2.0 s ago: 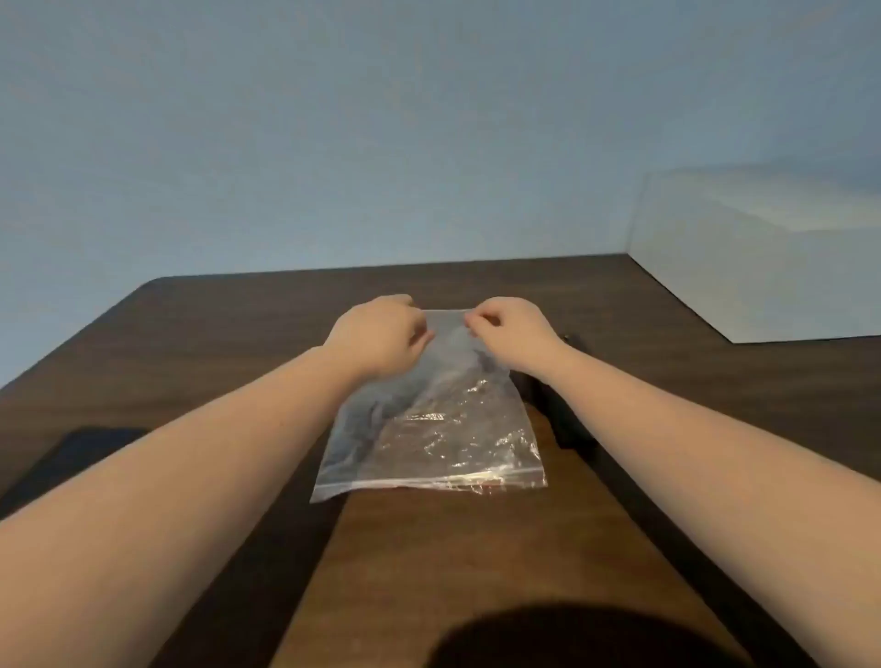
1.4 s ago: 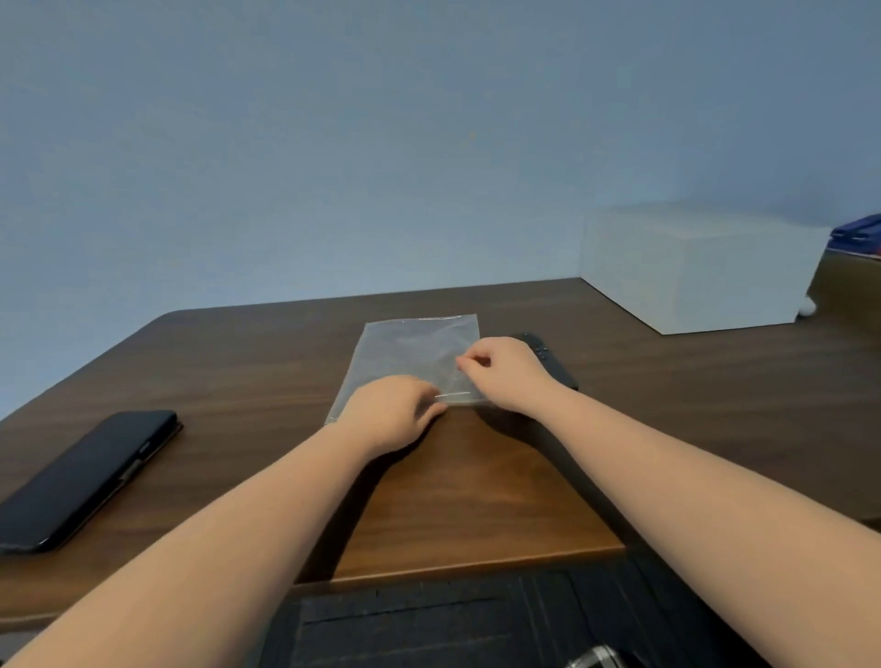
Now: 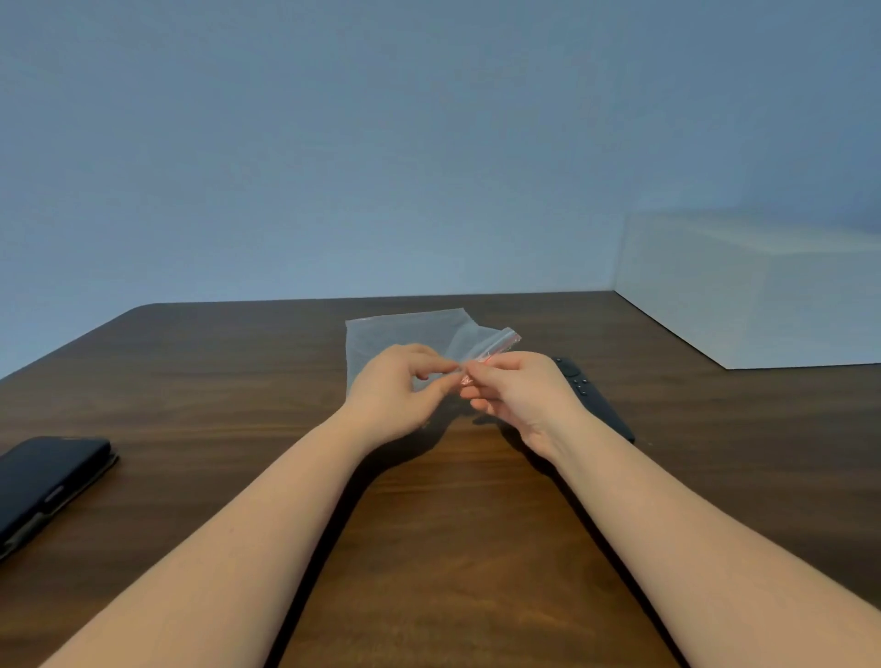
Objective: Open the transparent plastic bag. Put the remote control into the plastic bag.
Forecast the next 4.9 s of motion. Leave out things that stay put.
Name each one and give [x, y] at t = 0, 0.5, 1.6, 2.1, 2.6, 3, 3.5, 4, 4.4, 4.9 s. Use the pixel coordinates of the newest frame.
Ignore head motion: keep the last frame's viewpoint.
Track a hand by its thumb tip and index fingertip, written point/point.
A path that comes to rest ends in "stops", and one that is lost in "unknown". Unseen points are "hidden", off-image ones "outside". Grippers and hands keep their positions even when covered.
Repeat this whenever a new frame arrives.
transparent plastic zip bag: [424, 344] [449, 347] [436, 365] [457, 355] [449, 350] [448, 348] [435, 343] [460, 342] stops
black remote control: hidden hidden hidden hidden [547, 378] [547, 285] [481, 369] [477, 385] [457, 388] [451, 362]
left hand: [462, 373]/[466, 364] [459, 365]/[460, 382] [385, 350]/[412, 337] [385, 360]/[409, 347] [422, 394]/[445, 358] [414, 381]/[435, 349] [397, 380]/[416, 335] [434, 385]/[469, 346] stops
right hand: [467, 363]/[457, 367] [465, 348]/[467, 366] [501, 404]/[498, 415] [499, 358]/[532, 383] [541, 406]/[554, 371] [548, 310]/[554, 282] [502, 367]/[491, 358] [484, 411]/[472, 360] [468, 419]/[466, 382] [460, 381]/[475, 385]

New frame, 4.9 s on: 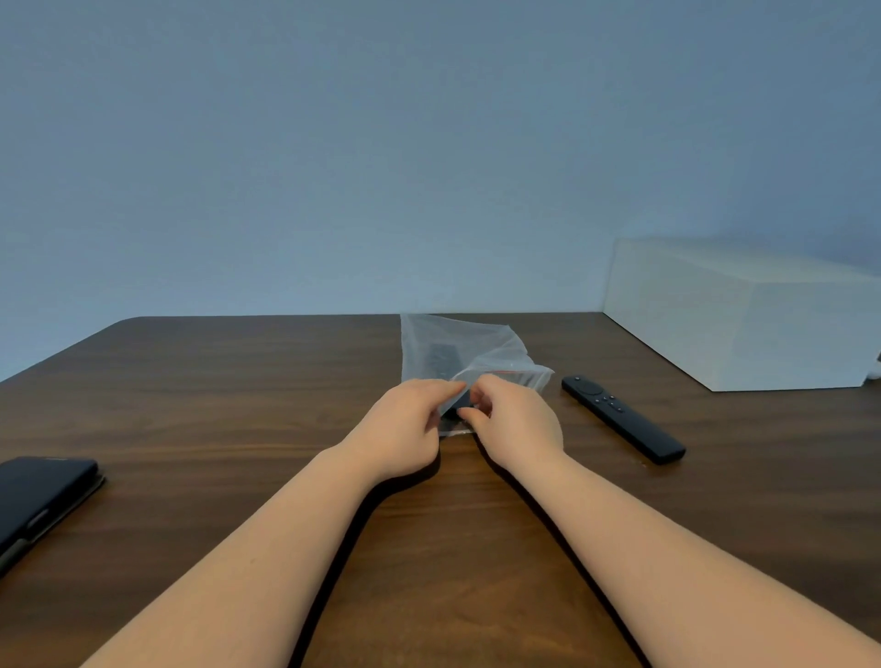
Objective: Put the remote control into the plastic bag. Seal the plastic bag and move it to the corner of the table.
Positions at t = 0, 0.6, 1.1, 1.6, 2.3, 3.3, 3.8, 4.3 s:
black remote control: [450, 383] [443, 371] [447, 369] [447, 369] [447, 369] [447, 369] [447, 369] [451, 363]
black remote control: [622, 417] [622, 417] [619, 413] [581, 340] [507, 395] [487, 379] [488, 367] [489, 363]
left hand: [428, 409]/[466, 373] [427, 414]/[462, 371] [432, 410]/[457, 367] [436, 412]/[454, 359] [437, 411]/[458, 342] [464, 420]/[459, 351] [408, 406]/[452, 398] [434, 388]/[432, 359]
right hand: [458, 401]/[472, 405] [483, 392]/[468, 380] [597, 418]/[623, 389] [582, 361]/[585, 338] [495, 395]/[504, 398] [484, 394]/[504, 395] [537, 370]/[522, 354] [576, 359]/[572, 380]

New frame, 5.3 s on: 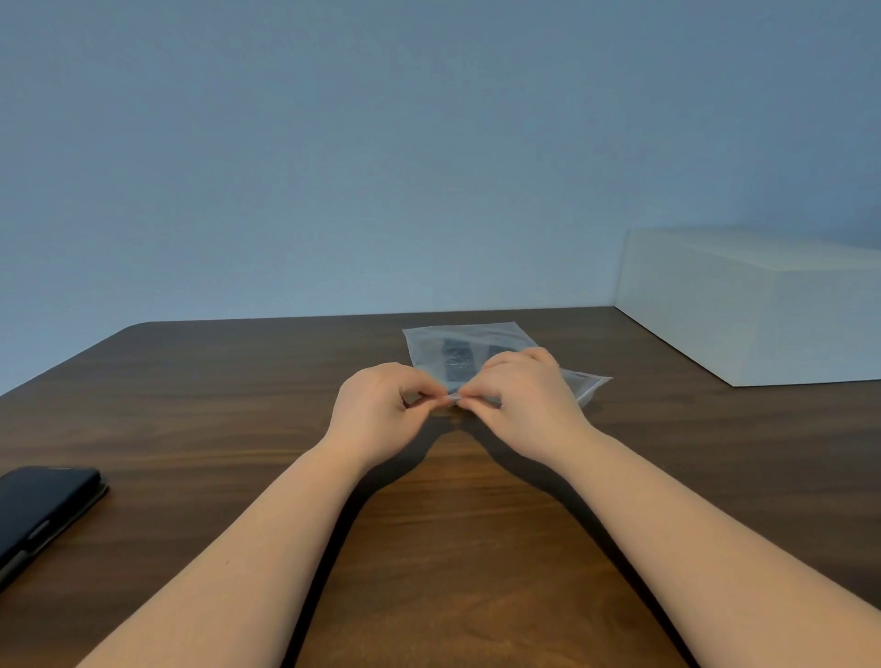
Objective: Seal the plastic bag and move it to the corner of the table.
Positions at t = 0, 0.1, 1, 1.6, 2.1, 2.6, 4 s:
transparent plastic zip bag: [479, 358] [479, 359] [477, 357] [485, 374] [495, 378] [506, 385] [605, 343]
black remote control: [460, 366] [460, 367] [457, 365] [463, 371] [470, 375] [476, 374] [587, 336]
black remote control: [497, 359] [497, 360] [497, 357] [508, 370] [514, 374] [518, 375] [599, 337]
left hand: [444, 395]/[452, 396] [442, 394]/[452, 395] [430, 394]/[443, 398] [433, 401]/[437, 409] [439, 415]/[440, 421] [468, 401]/[445, 424] [605, 360]/[573, 345]
right hand: [455, 388]/[446, 388] [452, 390]/[443, 391] [478, 408]/[472, 410] [605, 431]/[588, 428] [613, 416]/[610, 426] [635, 403]/[616, 398] [676, 378]/[661, 382]

